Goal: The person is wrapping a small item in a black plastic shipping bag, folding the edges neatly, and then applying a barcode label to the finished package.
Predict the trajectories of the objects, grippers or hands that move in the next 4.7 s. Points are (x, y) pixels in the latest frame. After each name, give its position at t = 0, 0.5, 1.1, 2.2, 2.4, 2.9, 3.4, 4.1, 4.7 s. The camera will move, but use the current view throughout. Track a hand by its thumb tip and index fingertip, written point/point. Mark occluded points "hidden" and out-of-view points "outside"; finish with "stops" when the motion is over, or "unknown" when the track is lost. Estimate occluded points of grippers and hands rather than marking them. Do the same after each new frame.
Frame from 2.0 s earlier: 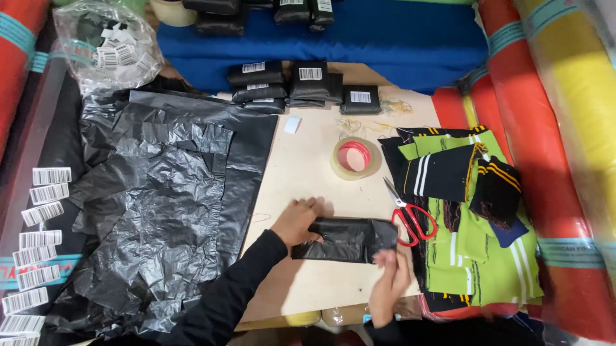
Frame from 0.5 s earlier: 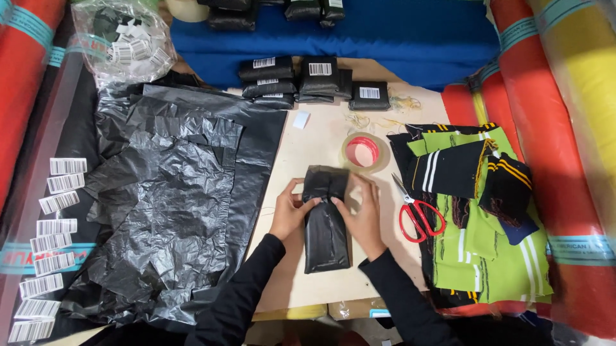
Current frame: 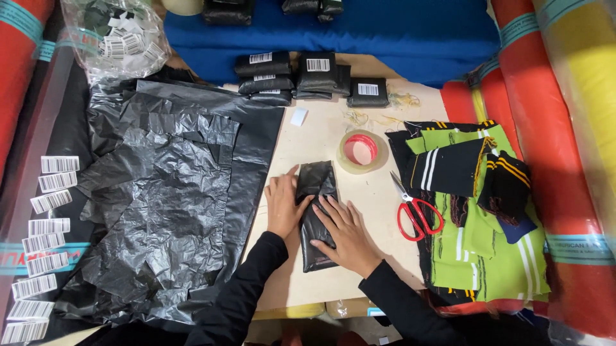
left hand: (312, 197)/(298, 168) (311, 192)/(288, 157) (317, 188)/(328, 181) (317, 213)/(318, 201) (317, 208)/(321, 195) (315, 174)/(309, 176) (311, 176)/(305, 174) (311, 177)/(303, 173) (317, 190)/(317, 187)
right hand: (310, 240)/(311, 208) (309, 250)/(312, 214) (311, 227)/(317, 200) (333, 193)/(337, 186) (332, 189)/(333, 185) (323, 192)/(322, 193) (327, 196)/(327, 193) stops

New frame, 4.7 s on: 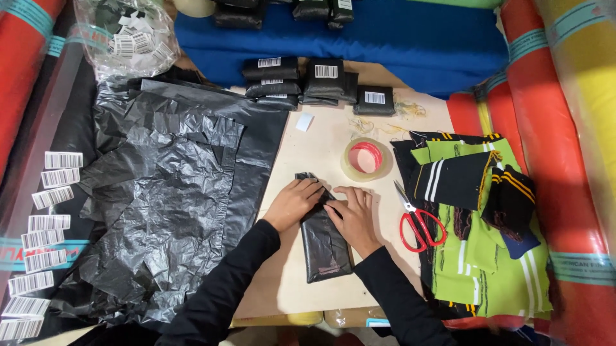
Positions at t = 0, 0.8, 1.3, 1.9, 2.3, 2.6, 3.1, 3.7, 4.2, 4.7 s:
black plastic-wrapped package: (324, 235) (325, 234) (324, 235) (302, 241) (301, 244) (301, 243) (301, 244) (301, 244) (304, 244) (304, 239)
left hand: (320, 198)/(320, 194) (316, 194)/(314, 196) (305, 201)/(293, 204) (308, 205)/(308, 200) (305, 207)/(304, 200) (304, 207)/(304, 202) (298, 206)/(305, 205) (307, 213)/(305, 207) (320, 218)/(325, 207) (311, 190)/(309, 190)
right hand: (328, 203)/(330, 205) (327, 208)/(337, 197) (328, 201)/(326, 204) (334, 212)/(331, 207) (326, 198)/(320, 196) (329, 199)/(329, 204) (335, 207)/(331, 211) (337, 212)/(332, 214) (344, 201)/(344, 189) (329, 216)/(335, 206)

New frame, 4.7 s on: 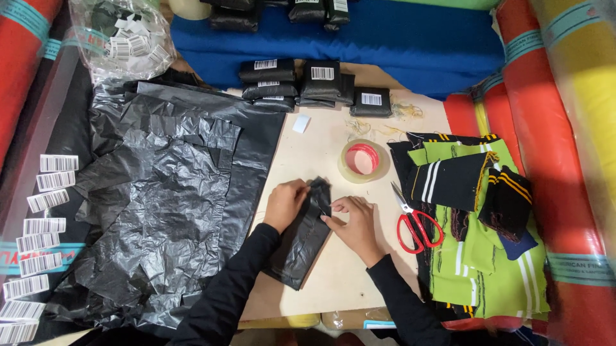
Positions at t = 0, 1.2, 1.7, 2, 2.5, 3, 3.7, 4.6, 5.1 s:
black plastic-wrapped package: (301, 240) (318, 239) stops
left hand: (307, 192)/(306, 191) (316, 212)/(315, 192) (307, 210)/(309, 197) (313, 204)/(316, 193) (322, 206)/(321, 203) (323, 198)/(324, 184) (315, 192)/(315, 180) (313, 186)/(315, 185) (312, 186)/(314, 184)
right hand: (326, 217)/(331, 207) (328, 208)/(335, 192) (329, 207)/(340, 200) (333, 210)/(338, 204) (332, 210)/(340, 207) (335, 202)/(340, 199) (332, 204)/(332, 206) (325, 198)/(323, 199) (340, 206)/(339, 208)

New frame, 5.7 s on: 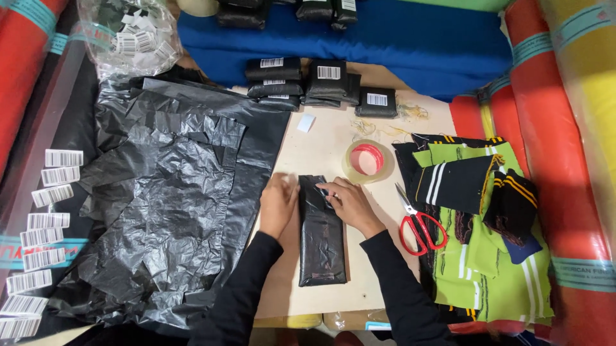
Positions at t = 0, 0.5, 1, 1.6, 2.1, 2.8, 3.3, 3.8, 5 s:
left hand: (298, 188)/(286, 177) (307, 208)/(300, 198) (308, 203)/(312, 204) (305, 210)/(309, 208) (316, 208)/(315, 192) (316, 213)/(318, 176) (315, 214)/(306, 182) (315, 213)/(308, 186) (313, 196)/(314, 197)

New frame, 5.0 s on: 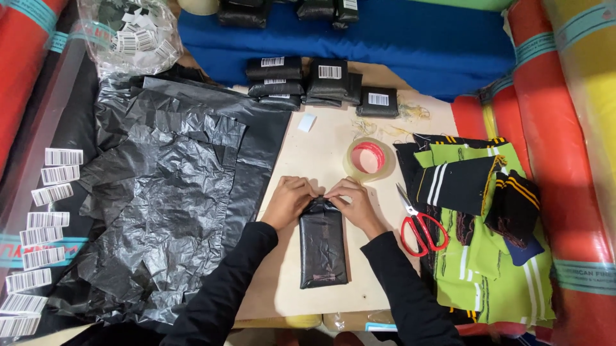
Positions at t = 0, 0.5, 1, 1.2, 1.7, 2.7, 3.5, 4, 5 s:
left hand: (312, 197)/(313, 198) (318, 200)/(312, 203) (314, 201)/(312, 194) (316, 203)/(314, 196) (312, 203)/(312, 199) (313, 205)/(310, 208) (311, 198)/(309, 197) (309, 201)/(307, 200) (316, 213)/(312, 211)
right hand: (331, 197)/(325, 197) (331, 199)/(327, 202) (325, 206)/(327, 200) (328, 203)/(328, 196) (329, 201)/(327, 199) (327, 210)/(324, 201) (327, 196)/(325, 196) (325, 203)/(325, 200) (324, 206)/(324, 208)

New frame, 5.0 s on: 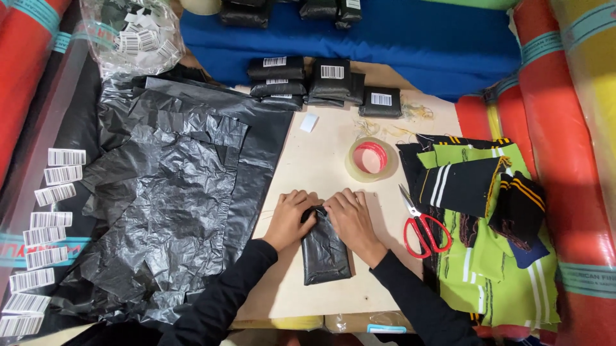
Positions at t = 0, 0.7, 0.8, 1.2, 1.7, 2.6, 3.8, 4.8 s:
left hand: (318, 213)/(314, 212) (314, 211)/(316, 205) (313, 211)/(314, 207) (310, 217)/(310, 214) (302, 222)/(305, 218) (306, 237)/(317, 222) (308, 210)/(308, 214) (307, 235)/(309, 214)
right hand: (327, 207)/(326, 209) (324, 207)/(323, 213) (323, 206)/(323, 212) (324, 213)/(318, 212) (329, 216)/(320, 217) (321, 233)/(319, 227) (331, 217)/(327, 213) (327, 228)/(322, 220)

